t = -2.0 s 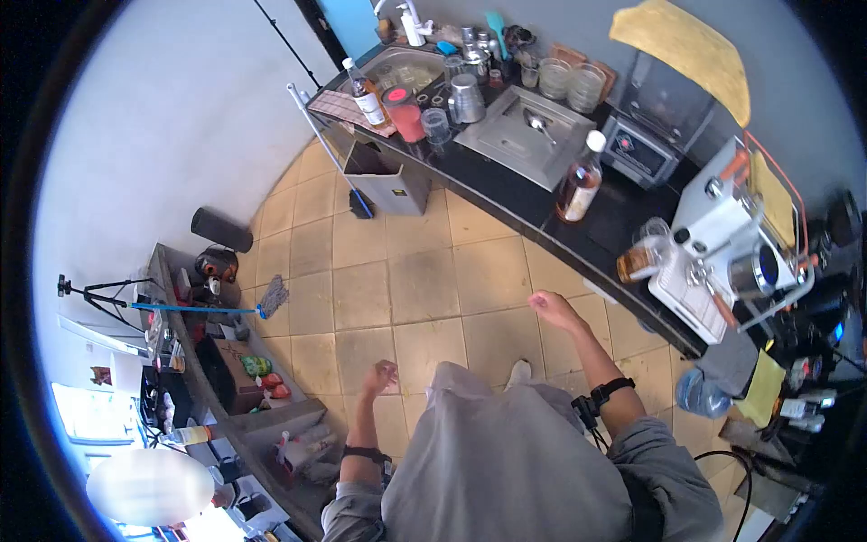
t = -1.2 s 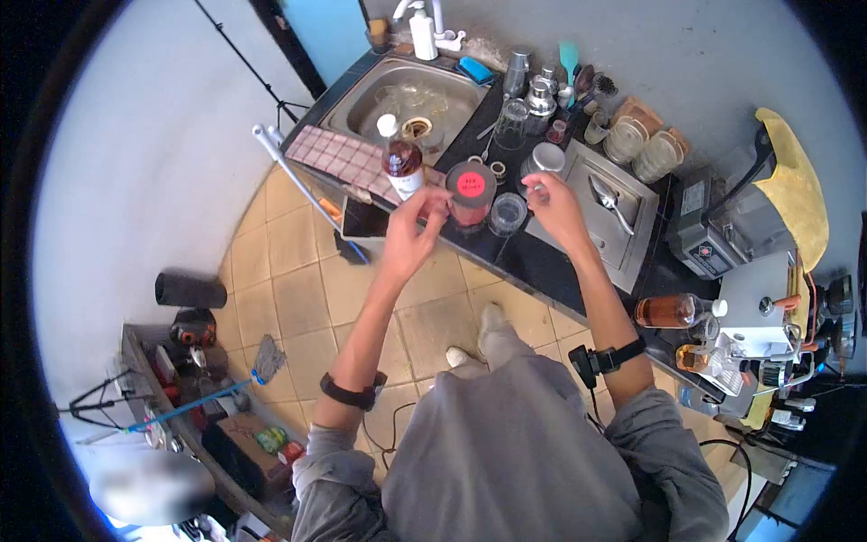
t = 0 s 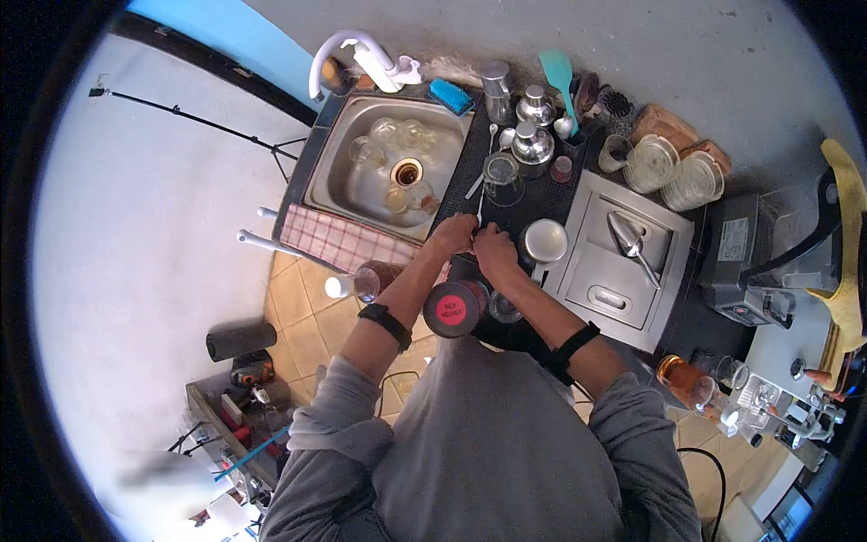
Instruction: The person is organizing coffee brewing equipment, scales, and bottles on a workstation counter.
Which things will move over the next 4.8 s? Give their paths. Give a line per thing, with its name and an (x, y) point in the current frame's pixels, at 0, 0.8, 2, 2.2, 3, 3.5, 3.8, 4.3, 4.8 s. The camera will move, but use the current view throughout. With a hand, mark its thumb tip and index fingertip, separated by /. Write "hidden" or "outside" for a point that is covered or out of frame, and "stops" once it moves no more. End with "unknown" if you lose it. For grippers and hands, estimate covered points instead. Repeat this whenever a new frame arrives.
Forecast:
small dark jar with gold-rimmed lid: (469, 240) (432, 324) outside outside outside outside outside outside outside
small dark jar with gold-rimmed lid: hidden (492, 310) outside outside outside outside outside outside outside
left hand: (470, 253)/(473, 230) (451, 338)/(437, 292) outside outside outside outside outside outside outside
right hand: (480, 248)/(487, 239) (479, 323)/(484, 287) outside outside outside outside outside outside outside

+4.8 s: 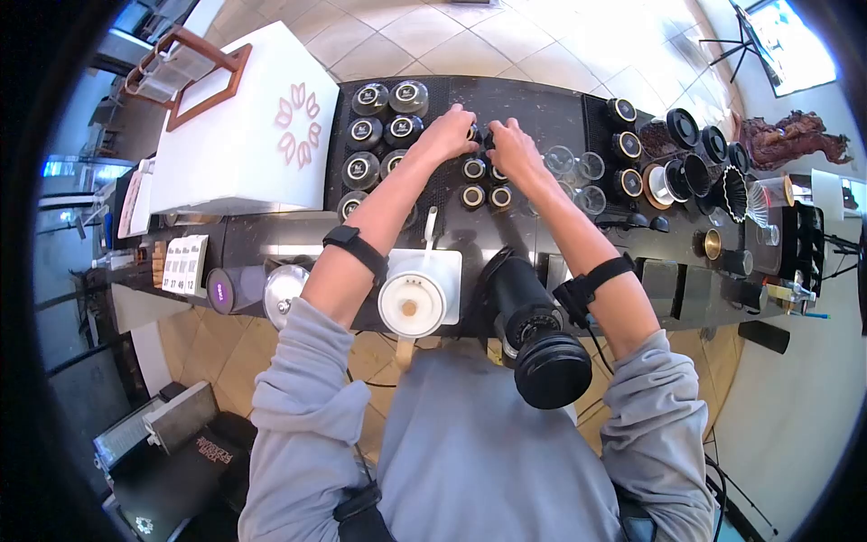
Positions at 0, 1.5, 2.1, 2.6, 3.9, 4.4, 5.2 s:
left hand: (475, 149)/(471, 124) (481, 150)/(476, 133) (481, 148)/(477, 133) (484, 108)/(481, 103) (396, 541)/(400, 536) (493, 518)/(495, 515) (547, 517)/(547, 515)
right hand: (490, 154)/(493, 128) (499, 148)/(503, 139) (494, 157)/(498, 148) (497, 132)/(497, 117) (708, 464)/(697, 464) outside (431, 482)/(430, 476)

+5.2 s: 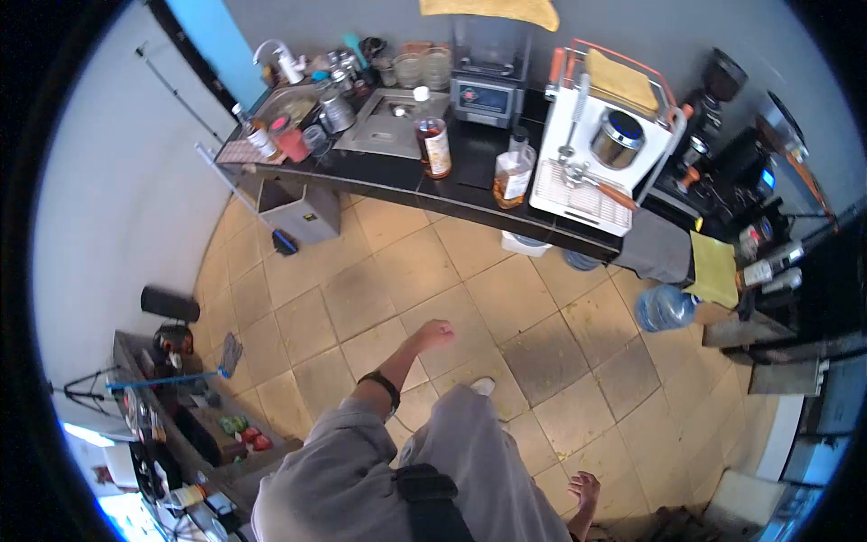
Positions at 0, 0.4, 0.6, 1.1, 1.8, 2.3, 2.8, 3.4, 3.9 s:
white-capped brown syrup bottle: (432, 140) (432, 140) (432, 140) (432, 140) (432, 140) (437, 136) (435, 140) (434, 141) (454, 196)
black-capped clear bottle of amber syrup: (512, 173) (512, 173) (512, 173) (512, 173) (512, 173) (512, 172) (499, 159) (509, 213) (487, 378)
left hand: (452, 336)/(451, 337) (401, 356)/(404, 359) (415, 345)/(416, 348) (462, 287)/(467, 289) (430, 110)/(410, 95) (441, 102)/(431, 105) (444, 103)/(434, 109) (443, 109)/(439, 116) (472, 174)/(466, 180)
right hand: (581, 475)/(579, 472) (603, 415)/(602, 410) (612, 404)/(609, 398) (606, 377)/(604, 375) (529, 182)/(537, 152) (517, 165)/(524, 156) (502, 143)/(509, 146) (511, 194)/(516, 198) (476, 376)/(477, 385)

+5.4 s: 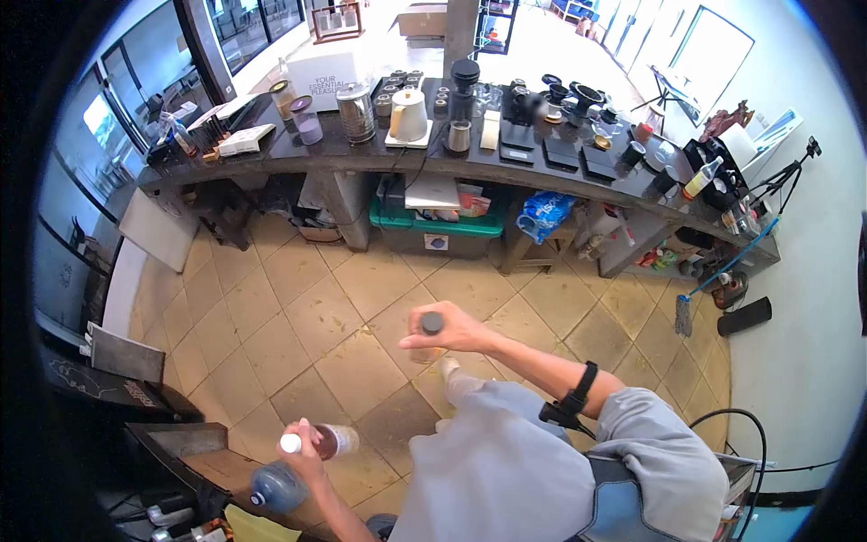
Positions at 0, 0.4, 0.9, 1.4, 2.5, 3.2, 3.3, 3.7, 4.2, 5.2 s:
white-capped brown syrup bottle: (325, 442) (263, 331) (203, 255) (171, 182) (228, 91) (247, 102) (247, 102) (250, 101) (247, 98) (229, 94)
black-capped clear bottle of amber syrup: (428, 340) (406, 268) (299, 192) (252, 146) (269, 126) (273, 131) stops
left hand: (302, 421)/(309, 438) (245, 309)/(245, 326) (192, 233)/(192, 246) (166, 166)/(163, 175) (226, 74)/(222, 80) (249, 81)/(244, 87) (250, 81)/(245, 87) (251, 79)/(247, 86) (247, 77)/(247, 76) (219, 85)/(222, 84)
right hand: (403, 348)/(423, 341) (371, 247)/(391, 251) (274, 171)/(284, 173) (233, 123)/(237, 126) (250, 104)/(257, 102) (255, 107)/(262, 100) (256, 106)/(261, 99) (257, 106)/(262, 98) (256, 108)/(263, 95) (281, 215)/(286, 217)

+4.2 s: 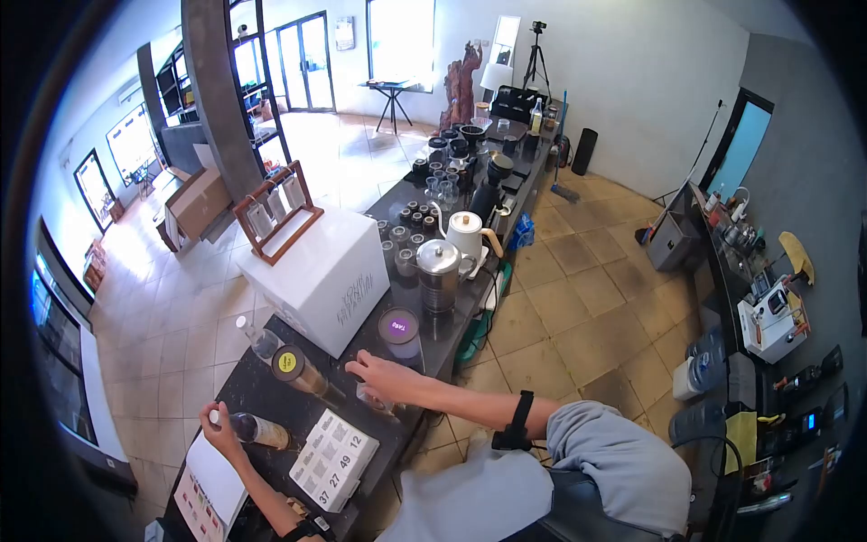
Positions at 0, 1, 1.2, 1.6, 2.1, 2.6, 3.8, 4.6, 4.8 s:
white-capped brown syrup bottle: (253, 430) (322, 428) (322, 428) hidden hidden hidden hidden hidden hidden
left hand: (220, 404)/(213, 404) (471, 366)/(474, 357) (596, 307)/(598, 306) (573, 315)/(574, 319) (549, 308)/(547, 314) (588, 252)/(583, 256) (567, 195)/(566, 198) (626, 249)/(625, 248) (625, 234)/(624, 235)
right hand: (368, 393)/(353, 369) (562, 375)/(557, 375) (608, 397)/(607, 399) (628, 441)/(625, 445) (664, 349)/(661, 352) (657, 354)/(653, 355) (607, 194)/(605, 196) (483, 161)/(476, 153) (503, 150)/(498, 144)

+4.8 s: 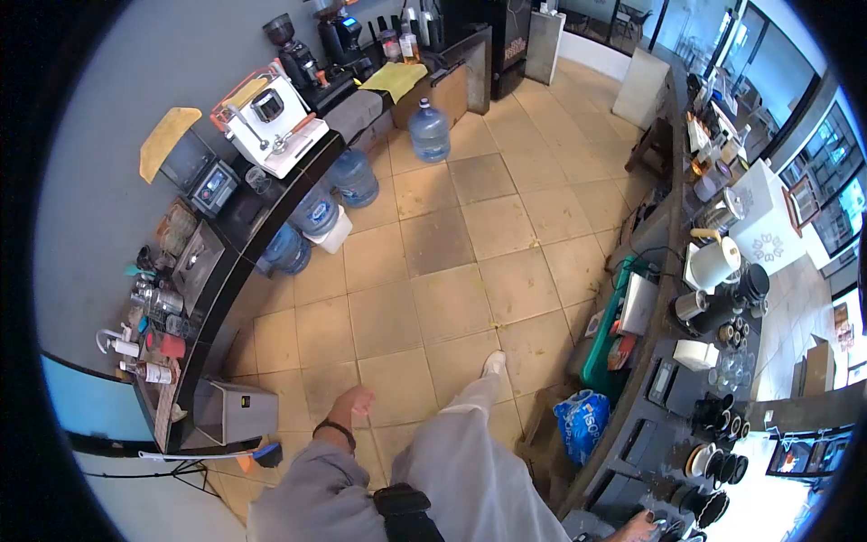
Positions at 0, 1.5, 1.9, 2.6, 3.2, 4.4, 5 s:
left hand: (371, 404)/(369, 406) (416, 171)/(421, 173) (399, 99)/(403, 100) (388, 49)/(383, 43) (395, 49)/(386, 43) (387, 51)/(374, 47) (387, 53)/(374, 46)
right hand: (658, 506)/(661, 519) (546, 228)/(540, 228) (503, 137)/(502, 139) (416, 24)/(412, 24) (401, 44)/(399, 43) (400, 48)/(400, 41) (396, 33)/(394, 28)

